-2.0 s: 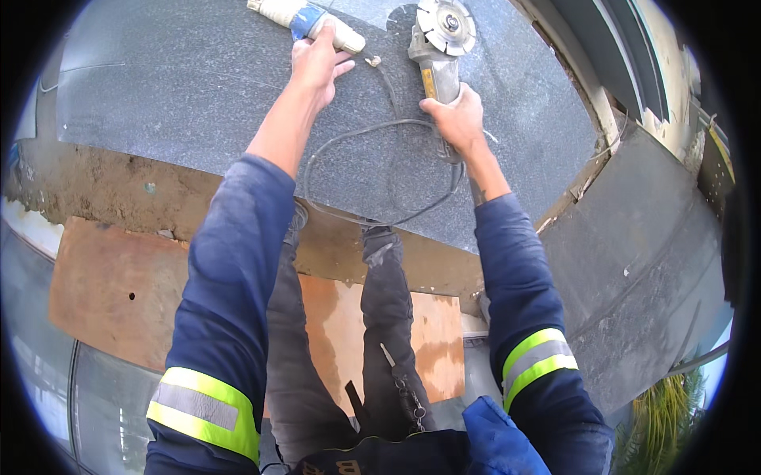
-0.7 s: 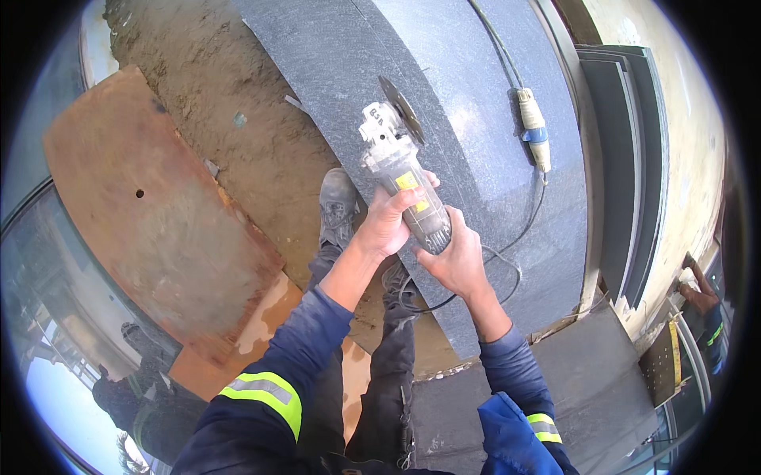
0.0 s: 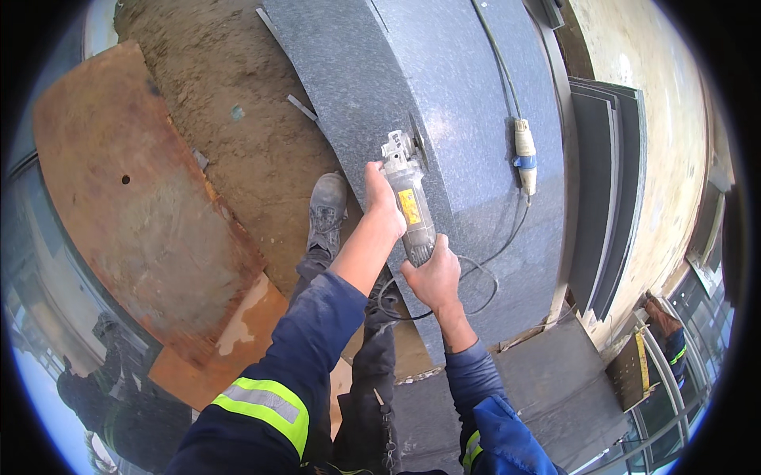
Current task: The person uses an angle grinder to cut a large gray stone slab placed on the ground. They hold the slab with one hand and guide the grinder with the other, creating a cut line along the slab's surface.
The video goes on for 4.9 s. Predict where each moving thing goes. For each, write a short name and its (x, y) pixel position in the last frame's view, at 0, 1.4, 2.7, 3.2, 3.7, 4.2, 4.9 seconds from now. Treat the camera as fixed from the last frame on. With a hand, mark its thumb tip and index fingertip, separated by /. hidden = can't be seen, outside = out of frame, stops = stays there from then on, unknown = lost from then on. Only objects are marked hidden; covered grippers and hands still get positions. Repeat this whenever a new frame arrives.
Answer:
gray angle grinder with yellow label: (409, 199) (376, 52) (376, 57) (373, 47) (376, 54) stops
right hand: (409, 260)/(431, 248) (383, 111)/(403, 101) (381, 112)/(401, 102) (374, 100)/(399, 88) (378, 109)/(402, 97) stops

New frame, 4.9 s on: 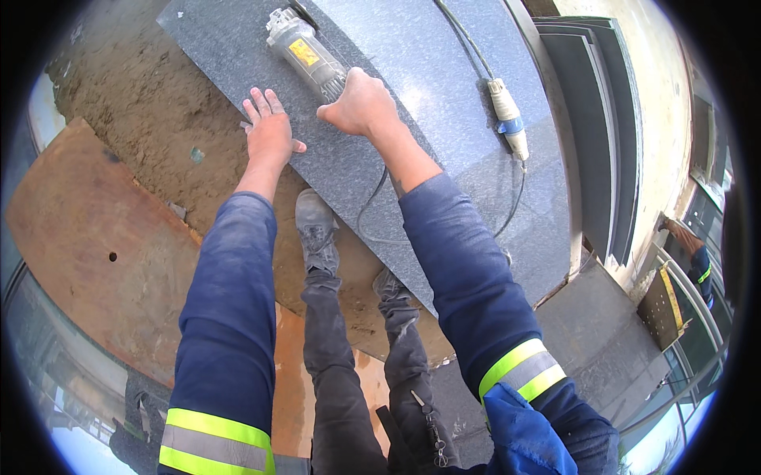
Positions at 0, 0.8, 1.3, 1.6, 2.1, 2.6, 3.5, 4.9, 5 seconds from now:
gray angle grinder with yellow label: (308, 53) (308, 53) (311, 57) (312, 57) (314, 56) (320, 68) (321, 66) (326, 75) (324, 71)
right hand: (327, 112)/(355, 91) (326, 111)/(354, 90) (330, 116)/(356, 94) (331, 118)/(359, 96) (332, 117)/(358, 94) (341, 131)/(365, 107) (342, 127)/(365, 105) (347, 138)/(370, 116) (345, 134)/(368, 112)

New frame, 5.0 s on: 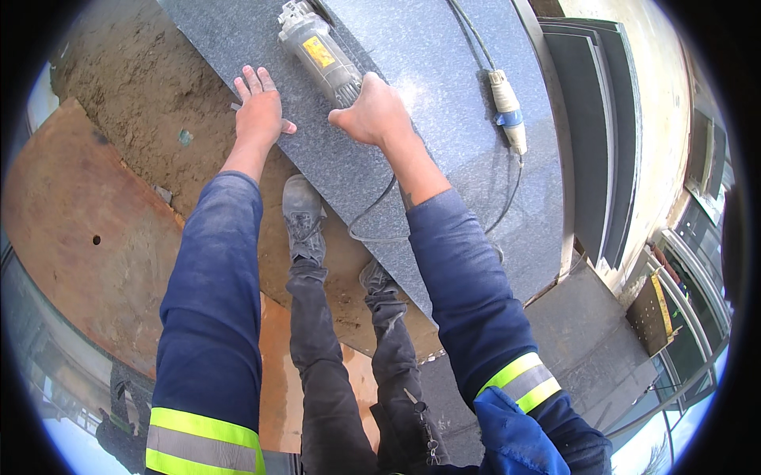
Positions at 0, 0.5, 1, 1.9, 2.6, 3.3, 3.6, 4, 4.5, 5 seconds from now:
gray angle grinder with yellow label: (321, 51) (323, 55) (319, 42) (323, 55) (323, 51) (324, 51) (338, 72) (321, 52) (330, 66) (335, 70)
right hand: (339, 116)/(364, 95) (341, 121)/(367, 98) (332, 104)/(360, 84) (340, 121)/(366, 98) (340, 115)/(368, 96) (341, 114)/(368, 95) (357, 135)/(381, 117) (339, 116)/(364, 93) (348, 131)/(374, 110) (352, 136)/(377, 112)

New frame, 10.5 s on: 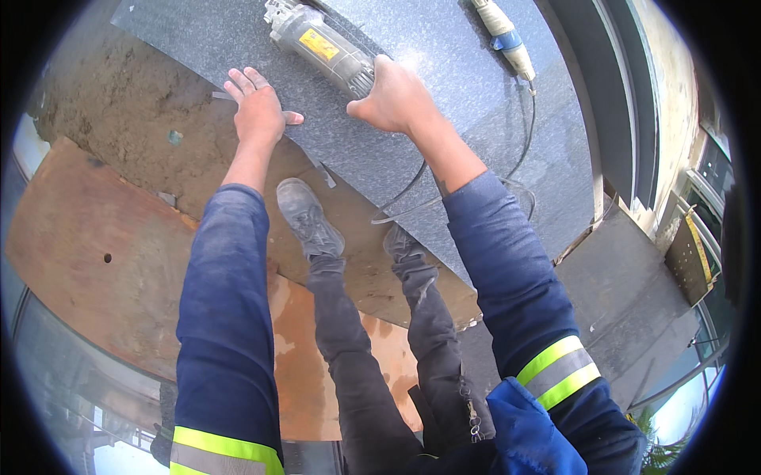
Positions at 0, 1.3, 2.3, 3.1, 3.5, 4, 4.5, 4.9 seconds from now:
left hand: (295, 119)/(245, 68) (310, 137)/(265, 82) stops

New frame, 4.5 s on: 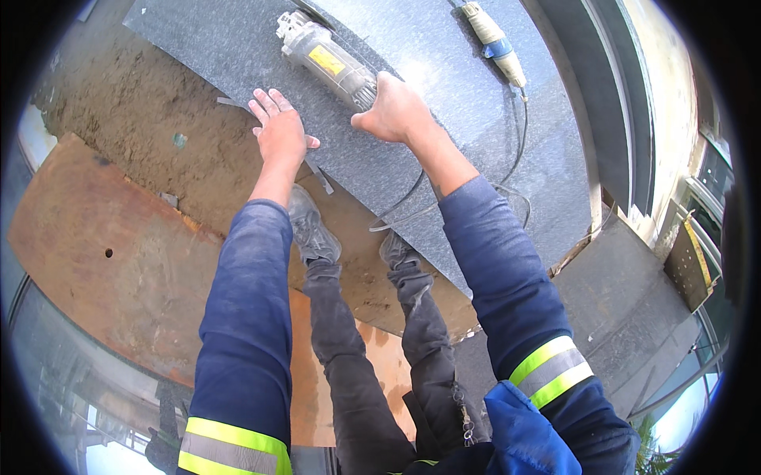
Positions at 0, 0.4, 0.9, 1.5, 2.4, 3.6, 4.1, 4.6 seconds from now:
gray angle grinder with yellow label: (329, 58) (327, 56) (326, 55) (339, 68) (330, 58) (350, 78) (332, 59) (347, 75)
right hand: (358, 119)/(380, 93) (356, 116)/(377, 90) (354, 116)/(376, 90) (368, 129)/(388, 103) (358, 118)/(379, 92) (380, 140)/(402, 117) (361, 123)/(383, 96) (375, 136)/(396, 111)

